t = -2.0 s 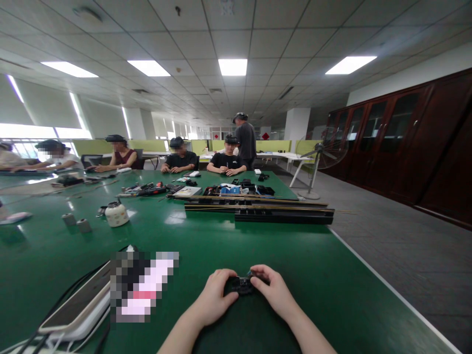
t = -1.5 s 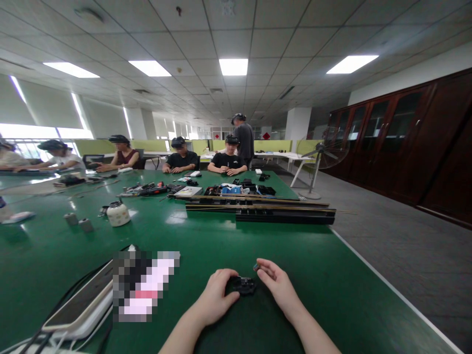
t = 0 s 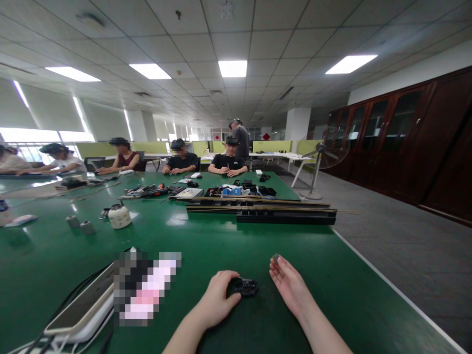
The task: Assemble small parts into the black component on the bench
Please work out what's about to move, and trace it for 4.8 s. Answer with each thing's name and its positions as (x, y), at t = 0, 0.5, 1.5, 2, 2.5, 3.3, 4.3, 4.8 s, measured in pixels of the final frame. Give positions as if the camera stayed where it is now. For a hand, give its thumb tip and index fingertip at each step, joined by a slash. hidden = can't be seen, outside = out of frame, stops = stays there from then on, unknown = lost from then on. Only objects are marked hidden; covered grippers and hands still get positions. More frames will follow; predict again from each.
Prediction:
small silver metal part: (276, 257) (277, 257) (276, 258) (276, 257) (275, 257) (277, 256) (270, 257) (254, 269)
right hand: (279, 259)/(277, 257) (279, 259)/(278, 257) (279, 260)/(278, 257) (279, 260)/(278, 257) (279, 259)/(277, 256) (280, 259)/(278, 255) (274, 259)/(272, 254) (255, 274)/(254, 265)

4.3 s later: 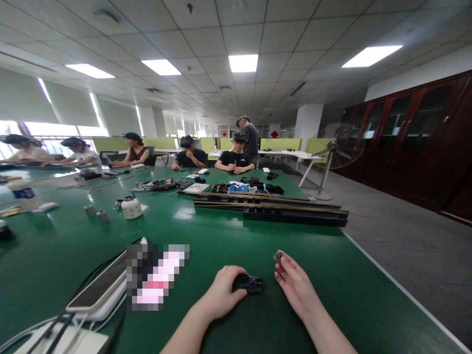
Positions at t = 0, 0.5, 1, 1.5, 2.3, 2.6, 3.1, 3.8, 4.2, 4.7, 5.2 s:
small silver metal part: (278, 256) (261, 267) (252, 285) (253, 286) (252, 283) stops
left hand: (242, 292)/(247, 276) (243, 293)/(247, 277) (243, 292)/(247, 277) (241, 292)/(246, 277) (241, 290)/(246, 272) (242, 289)/(246, 269) (242, 290)/(246, 272) (242, 292)/(245, 269) (241, 290)/(247, 275) (241, 291)/(244, 262) (241, 290)/(247, 275)
right hand: (282, 258)/(280, 253) (262, 271)/(261, 263) (254, 291)/(250, 285) (255, 295)/(251, 288) (260, 293)/(253, 279) stops

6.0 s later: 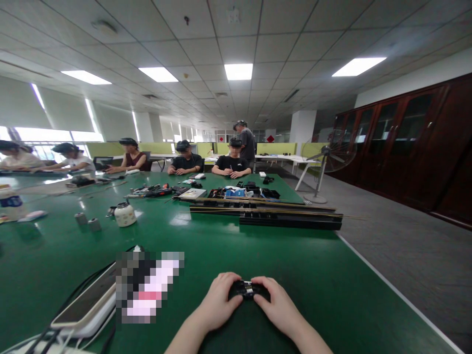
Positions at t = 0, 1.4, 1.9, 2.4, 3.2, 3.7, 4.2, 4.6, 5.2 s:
right hand: (258, 296)/(251, 283) (258, 295)/(251, 283) (258, 295)/(252, 282) (258, 295)/(252, 282) (257, 293)/(252, 285) (257, 293)/(252, 285) (257, 294)/(252, 285) (254, 296)/(249, 285) (252, 300)/(248, 293)

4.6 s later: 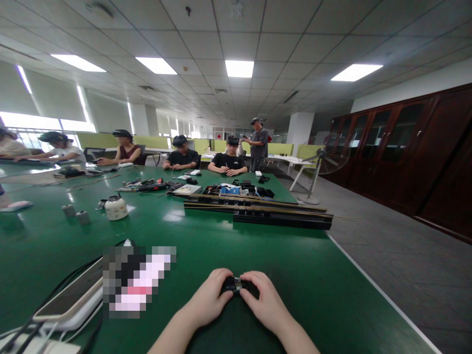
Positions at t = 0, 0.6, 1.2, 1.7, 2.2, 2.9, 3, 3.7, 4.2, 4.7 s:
small silver metal part: (238, 283) (238, 284) (242, 280) (251, 271) (258, 265) (265, 259) (266, 259) (270, 259) stops
right hand: (243, 291)/(239, 281) (242, 295)/(238, 288) (247, 284)/(244, 277) (251, 273)/(252, 265) (261, 266)/(259, 259) (268, 263)/(267, 257) (269, 262)/(268, 257) (274, 261)/(273, 257) stops

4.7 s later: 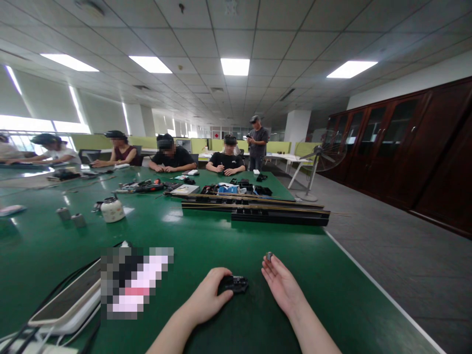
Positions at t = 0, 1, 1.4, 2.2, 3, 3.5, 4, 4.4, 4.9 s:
small silver metal part: (268, 256) (269, 255) (260, 258) (237, 283) stops
right hand: (272, 258)/(271, 255) (272, 257)/(271, 255) (261, 261)/(260, 255) (239, 294)/(235, 286) (244, 291)/(240, 272) (245, 288)/(240, 272) (246, 288)/(240, 275) (246, 287)/(240, 276) (249, 286)/(242, 271)

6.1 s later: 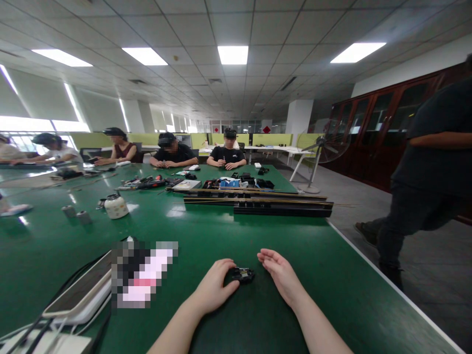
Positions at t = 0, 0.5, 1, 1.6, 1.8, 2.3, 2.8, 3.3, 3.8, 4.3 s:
small silver metal part: (244, 273) (243, 273) (244, 274) (244, 275) (244, 274) (245, 274) (245, 275) (245, 276) (244, 275) (252, 263)
right hand: (264, 259)/(261, 252) (263, 260)/(262, 252) (263, 260)/(262, 252) (263, 257)/(261, 252) (263, 256)/(260, 252) (255, 263)/(252, 259) (246, 285)/(242, 277) (246, 285)/(242, 279) (246, 285)/(243, 278) (251, 266)/(250, 260)

